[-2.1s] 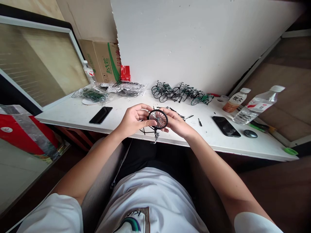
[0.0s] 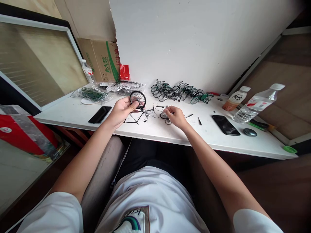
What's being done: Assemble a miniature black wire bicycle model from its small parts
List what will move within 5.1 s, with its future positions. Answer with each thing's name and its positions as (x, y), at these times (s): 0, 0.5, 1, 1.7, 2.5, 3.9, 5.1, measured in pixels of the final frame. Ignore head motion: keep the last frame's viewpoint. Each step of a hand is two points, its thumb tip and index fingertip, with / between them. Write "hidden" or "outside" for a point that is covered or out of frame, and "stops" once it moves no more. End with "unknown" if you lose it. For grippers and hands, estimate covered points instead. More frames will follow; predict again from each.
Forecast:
miniature black bicycle frame with spoked wheel: (138, 107) (131, 104) (130, 105) (136, 106) (143, 111) (148, 114) (149, 116)
left hand: (142, 103)/(140, 101) (135, 100)/(132, 100) (135, 101)/(133, 99) (140, 101)/(139, 101) (147, 107)/(144, 106) (155, 111)/(147, 108) (154, 113)/(151, 109)
right hand: (164, 109)/(164, 113) (161, 114)/(160, 114) (145, 115)/(143, 114) (147, 108)/(144, 106) (162, 106)/(163, 108) (149, 120)/(155, 110) (150, 123)/(161, 115)

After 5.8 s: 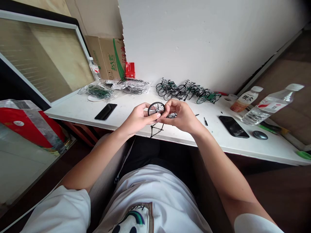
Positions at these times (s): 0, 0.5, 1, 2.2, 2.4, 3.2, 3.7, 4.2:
miniature black bicycle frame with spoked wheel: (156, 115) (155, 113) (157, 112) (156, 112) (156, 112) (142, 99) stops
left hand: (163, 115)/(156, 109) (160, 108)/(159, 105) (162, 115)/(162, 104) (160, 109)/(162, 106) (160, 108)/(163, 106) (145, 98)/(143, 96) stops
right hand: (156, 121)/(168, 113) (156, 114)/(167, 106) (157, 111)/(167, 103) (159, 111)/(156, 100) (160, 110)/(156, 99) (163, 109)/(161, 108) (160, 117)/(159, 116) (161, 117)/(160, 115)

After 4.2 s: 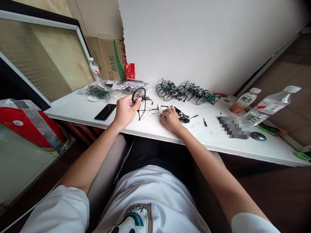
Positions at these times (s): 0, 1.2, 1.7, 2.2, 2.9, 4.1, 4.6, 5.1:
miniature black bicycle frame with spoked wheel: (140, 101) (140, 100) (137, 98) (135, 96) (131, 92) (134, 93) (137, 95) (144, 99)
left hand: (143, 98)/(142, 97) (143, 98)/(142, 97) (141, 96)/(139, 94) (138, 93)/(137, 93) (134, 88)/(132, 87) (138, 90)/(136, 89) (140, 93)/(138, 90) (147, 98)/(145, 95)
right hand: (160, 118)/(160, 115) (163, 113)/(162, 111) (164, 108)/(161, 104) (153, 110)/(149, 103) (159, 109)/(153, 104) (148, 116)/(149, 109) (149, 118)/(147, 118) (152, 117)/(152, 118)

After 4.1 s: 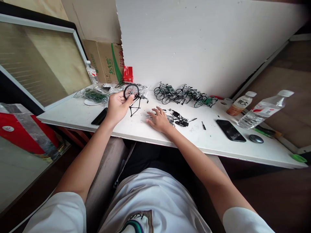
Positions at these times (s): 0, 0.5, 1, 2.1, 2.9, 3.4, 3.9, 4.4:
miniature black bicycle frame with spoked wheel: (133, 97) (136, 99) (143, 103) (153, 108) (152, 107) (154, 108) (155, 108) (157, 109)
left hand: (137, 95)/(135, 93) (140, 97)/(137, 94) (146, 102)/(144, 99) (157, 111)/(158, 105) (154, 109)/(155, 99) (156, 111)/(157, 99) (155, 112)/(156, 99) (157, 115)/(160, 100)
right hand: (147, 120)/(148, 113) (148, 122)/(146, 122) (151, 120)/(151, 121) (158, 106)/(157, 106) (157, 108)/(155, 106) (160, 106)/(158, 106) (160, 108)/(158, 106) (164, 109)/(161, 108)

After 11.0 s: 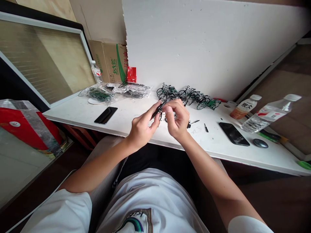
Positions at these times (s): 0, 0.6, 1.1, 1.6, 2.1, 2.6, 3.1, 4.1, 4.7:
miniature black bicycle frame with spoked wheel: (159, 109) (159, 110) (158, 109) (157, 109) (156, 107) (155, 108) stops
left hand: (159, 116)/(162, 101) (159, 116)/(163, 102) (157, 115)/(161, 100) (157, 114)/(160, 99) (156, 113)/(158, 98) (155, 112)/(157, 100) (155, 112)/(156, 101) (151, 112)/(154, 99) (154, 111)/(156, 101)
right hand: (166, 107)/(163, 111) (165, 108)/(163, 112) (160, 112)/(162, 112) (160, 111)/(162, 111) (160, 108)/(160, 111) (160, 110)/(157, 108) (159, 110)/(157, 109) (157, 105)/(156, 110) (158, 109)/(156, 108)

